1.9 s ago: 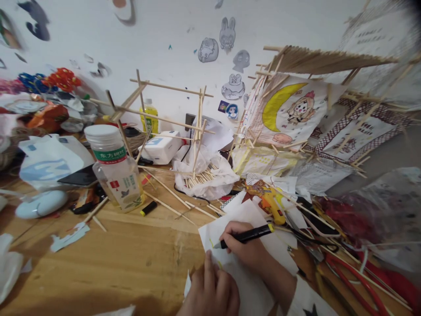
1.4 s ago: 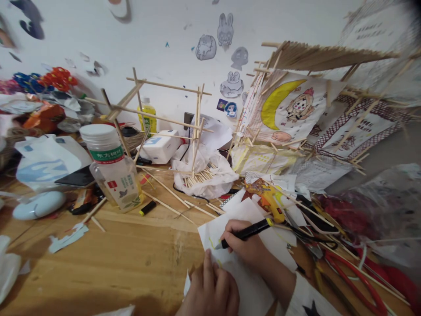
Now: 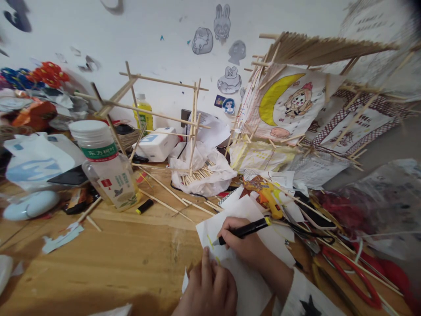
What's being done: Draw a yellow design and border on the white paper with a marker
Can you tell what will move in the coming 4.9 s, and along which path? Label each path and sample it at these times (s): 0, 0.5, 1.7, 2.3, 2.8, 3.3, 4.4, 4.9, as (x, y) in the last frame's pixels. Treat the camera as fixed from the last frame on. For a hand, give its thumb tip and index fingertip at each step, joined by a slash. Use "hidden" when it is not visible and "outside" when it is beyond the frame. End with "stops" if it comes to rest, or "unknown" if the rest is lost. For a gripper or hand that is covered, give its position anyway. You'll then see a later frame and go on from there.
white paper sheet: (246, 259) (246, 259) (245, 259) (245, 259) (245, 259) hidden (229, 241) (238, 214)
black marker with yellow end: (243, 231) (244, 231) (243, 233) (244, 232) (243, 232) (264, 220) (271, 208) (286, 208)
right hand: (222, 232)/(223, 241) (224, 235)/(224, 244) (224, 238)/(225, 248) (224, 238)/(226, 248) (224, 237)/(225, 247) (240, 210)/(236, 215) (253, 198)/(253, 187) (270, 193)/(274, 184)

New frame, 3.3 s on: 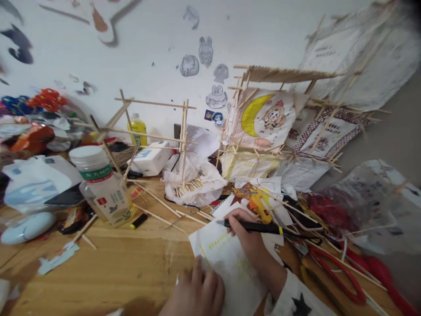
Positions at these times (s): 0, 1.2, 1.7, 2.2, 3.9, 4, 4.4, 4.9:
white paper sheet: hidden (219, 249) (227, 222) (217, 240) hidden (233, 257) stops
black marker with yellow end: (251, 226) (258, 214) (272, 213) (273, 220) (248, 239) (237, 231) (225, 238) (224, 240)
right hand: (229, 219)/(225, 223) (241, 206)/(241, 195) (256, 200)/(260, 191) (259, 200)/(261, 193) (219, 233)/(216, 230) (212, 233)/(213, 239) (204, 241)/(207, 248) (204, 241)/(207, 248)

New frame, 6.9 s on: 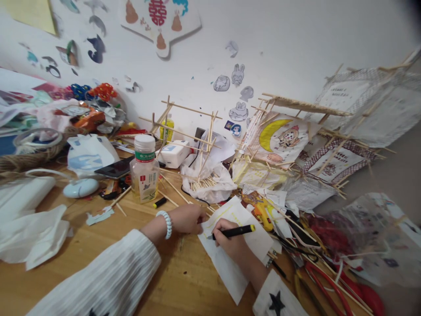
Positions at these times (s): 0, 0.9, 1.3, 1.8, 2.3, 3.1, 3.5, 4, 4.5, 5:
left hand: (198, 231)/(200, 230) (197, 226)/(200, 226) (198, 228)/(201, 224) (198, 228)/(201, 225) (198, 229)/(201, 223) (198, 229)/(201, 224) (199, 229)/(202, 224) (198, 229)/(201, 224) (201, 223)/(202, 219) (202, 229)/(204, 217)

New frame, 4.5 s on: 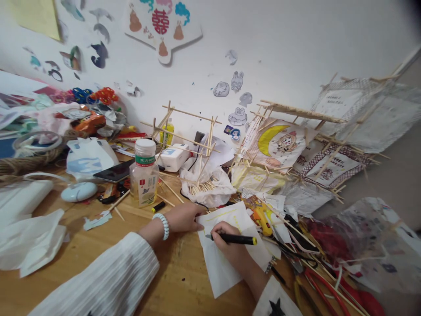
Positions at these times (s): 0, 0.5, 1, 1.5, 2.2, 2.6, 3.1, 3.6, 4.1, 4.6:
left hand: (200, 228)/(201, 224) (201, 234)/(204, 221) (201, 234)/(203, 221) (202, 234)/(204, 223) (202, 233)/(204, 221) (202, 234)/(204, 222) (202, 238)/(202, 224) stops

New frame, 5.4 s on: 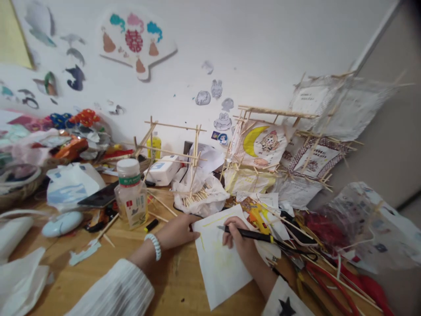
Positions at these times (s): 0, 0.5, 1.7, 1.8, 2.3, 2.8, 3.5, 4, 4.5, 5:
white paper sheet: (225, 255) (224, 245) (227, 250) stops
black marker with yellow end: (249, 233) (276, 230) (225, 252) stops
left hand: (197, 234)/(198, 230) (204, 240)/(200, 239) (195, 244)/(198, 241) stops
right hand: (229, 223)/(226, 226) (259, 209)/(254, 207) (210, 249)/(206, 249) (211, 249)/(206, 250) (211, 249)/(206, 250) (212, 249)/(207, 252) (211, 249)/(207, 250) (212, 250)/(209, 253) stops

